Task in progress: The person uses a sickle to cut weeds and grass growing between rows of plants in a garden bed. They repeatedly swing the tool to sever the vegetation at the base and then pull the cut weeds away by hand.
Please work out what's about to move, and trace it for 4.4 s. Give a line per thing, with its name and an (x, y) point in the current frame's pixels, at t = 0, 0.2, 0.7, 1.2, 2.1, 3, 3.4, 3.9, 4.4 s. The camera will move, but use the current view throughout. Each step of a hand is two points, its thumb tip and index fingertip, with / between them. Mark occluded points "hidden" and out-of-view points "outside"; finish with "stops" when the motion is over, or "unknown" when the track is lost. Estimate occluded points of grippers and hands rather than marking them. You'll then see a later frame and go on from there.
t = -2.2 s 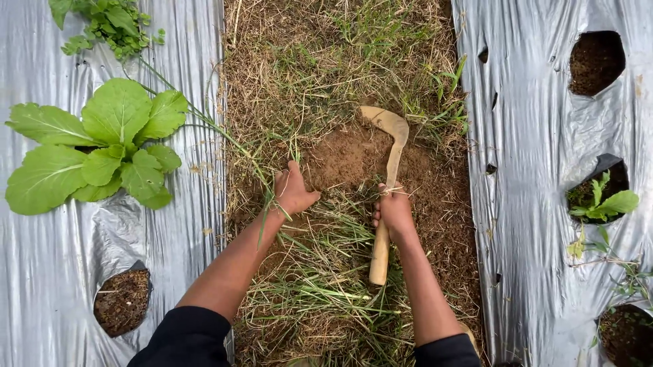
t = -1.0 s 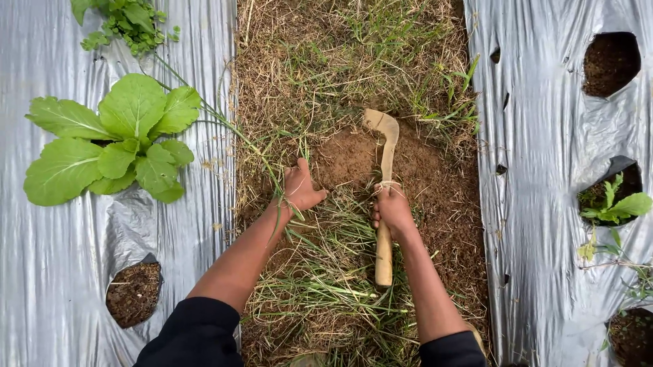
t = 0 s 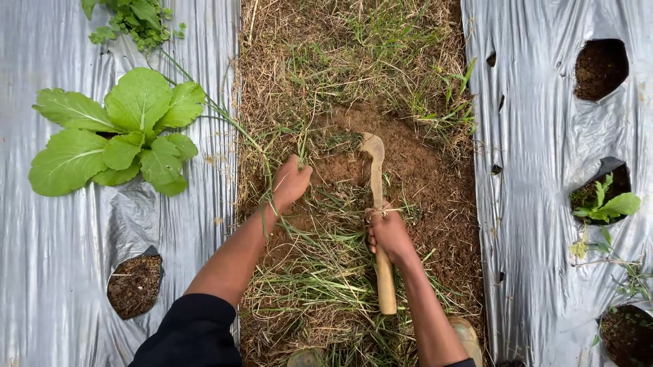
sickle with wooden handle: (377, 198) (366, 222) (406, 192) (388, 194) (403, 116) (409, 129) (385, 154) (388, 140) (400, 133)
small bunch of grass and weeds: (301, 153) (291, 151) (297, 141) (295, 128) (301, 153) (301, 160) stops
left hand: (307, 170)/(303, 169) (296, 151)/(292, 168) (319, 166)/(320, 141) (313, 149)/(305, 122) (310, 166)/(309, 166) (302, 165)/(311, 175) (299, 166)/(309, 184) (312, 166)/(303, 167) (303, 167)/(310, 177)
right hand: (374, 216)/(369, 212) (366, 244)/(365, 234) (398, 209)/(395, 211) (381, 213)/(378, 213) (405, 132)/(399, 128) (399, 145)/(398, 146) (384, 170)/(383, 171) (389, 157)/(384, 159) (394, 151)/(392, 152)

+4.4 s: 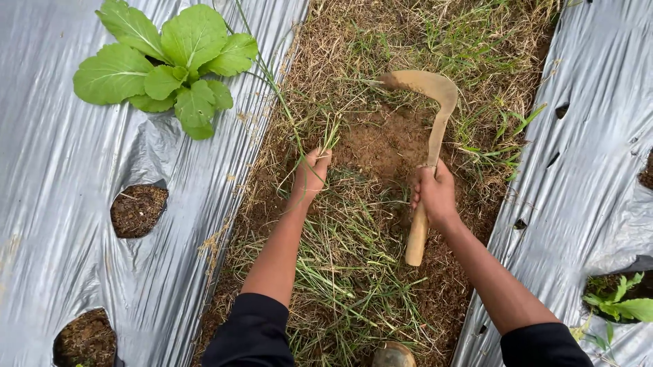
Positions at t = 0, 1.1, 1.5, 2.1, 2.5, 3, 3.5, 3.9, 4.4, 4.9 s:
sickle with wooden handle: (434, 153) (417, 179) (435, 159) (413, 177) (412, 175) (403, 189) (416, 178) (405, 184) (409, 225) (443, 168)
small bunch of grass and weeds: (324, 147) (321, 147) (323, 147) (324, 147) (325, 147) (326, 149) (324, 149) (322, 150) (311, 154) (354, 214)
left hand: (326, 153)/(330, 165) (327, 150)/(332, 158) (328, 151)/(328, 151) (326, 150)/(331, 155) (327, 152)/(331, 154) (326, 155)/(330, 157) (328, 154)/(325, 153) (327, 154)/(322, 153) (318, 157)/(316, 170) (358, 232)/(352, 220)
right hand: (421, 169)/(419, 169) (415, 200)/(411, 196) (418, 173)/(417, 175) (411, 195)/(405, 196) (408, 192)/(403, 193) (400, 208)/(395, 208) (413, 195)/(407, 196) (402, 203)/(397, 201) (411, 247)/(406, 237) (428, 184)/(427, 183)

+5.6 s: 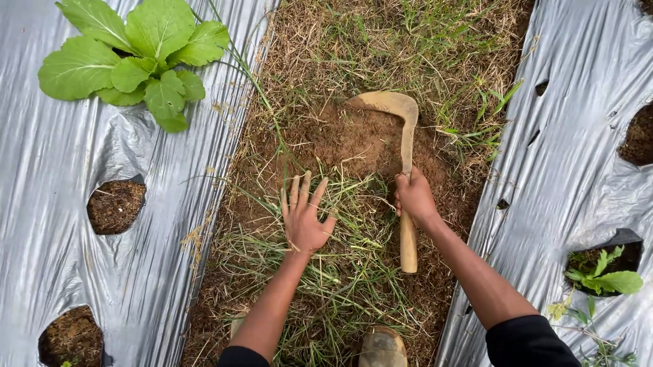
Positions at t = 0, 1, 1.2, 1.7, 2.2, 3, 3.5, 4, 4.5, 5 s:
sickle with wooden handle: (407, 163) (390, 194) (377, 224) (402, 174) (361, 178) (365, 203) (396, 172) (392, 176) (393, 176) (385, 168)
long green grass tuft: (262, 96) (262, 96) (262, 96) (262, 96) (262, 96) (262, 96) (262, 96) (262, 96) (256, 95) (256, 150)
left hand: (335, 208)/(326, 178) (337, 206)/(322, 176) (327, 207)/(300, 176) (355, 236)/(341, 208) (309, 229)/(291, 205) (298, 218)/(274, 196) (321, 178)/(323, 167) (308, 122)/(305, 104) (283, 124)/(280, 102) (273, 145)/(266, 135)
right hand: (400, 177)/(397, 176) (390, 212)/(387, 207) (387, 246)/(379, 237) (400, 194)/(394, 191) (361, 194)/(358, 194) (370, 222)/(365, 222) (391, 184)/(388, 187) (385, 190)/(386, 195) (385, 190)/(387, 196) (379, 186)/(379, 189)

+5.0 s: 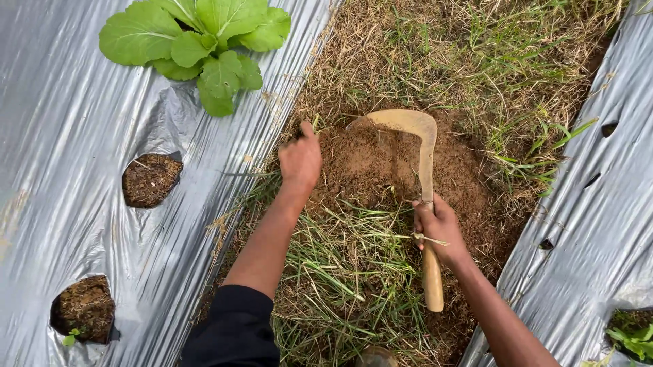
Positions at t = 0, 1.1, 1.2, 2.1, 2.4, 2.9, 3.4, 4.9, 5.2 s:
sickle with wooden handle: (426, 188) (429, 138) (407, 150) (421, 147) (407, 164) (389, 170) (398, 171) (427, 179) (419, 210)
long green grass tuft: (298, 148) (313, 148) (312, 145) (313, 146) (313, 148) (315, 150) (315, 150) (343, 203) (346, 192)
left hand: (313, 145)/(308, 133) (317, 149)/(320, 157) (314, 148)/(314, 152) (315, 150)/(321, 158) (315, 151)/(321, 169) (314, 155)/(319, 172) (315, 158)/(316, 174) (346, 205)/(338, 225) (334, 181)/(325, 161)
right hand: (417, 205)/(417, 208) (410, 151)/(407, 150) (392, 166)/(387, 168) (402, 164)/(399, 165) (399, 181)/(393, 184) (386, 188)/(381, 187) (398, 187)/(392, 188) (421, 193)/(415, 196) (418, 230)/(414, 231)

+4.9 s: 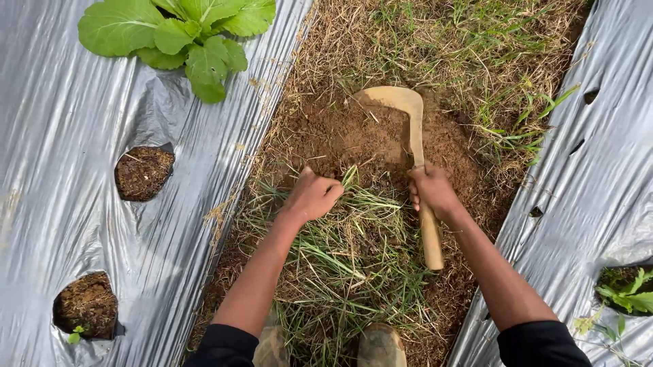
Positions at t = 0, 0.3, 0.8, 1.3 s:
sickle with wooden handle: (418, 158) (412, 189) (455, 201) (477, 186)
pile of cut grass: (342, 249) (342, 249) (352, 250) (366, 276)
left hand: (340, 188)/(333, 208) (327, 165)/(317, 145) (363, 195)/(377, 170) (380, 331)/(423, 268)
right hand: (413, 172)/(407, 175) (412, 208)/(408, 210) (458, 223)/(449, 209) (470, 204)/(465, 203)

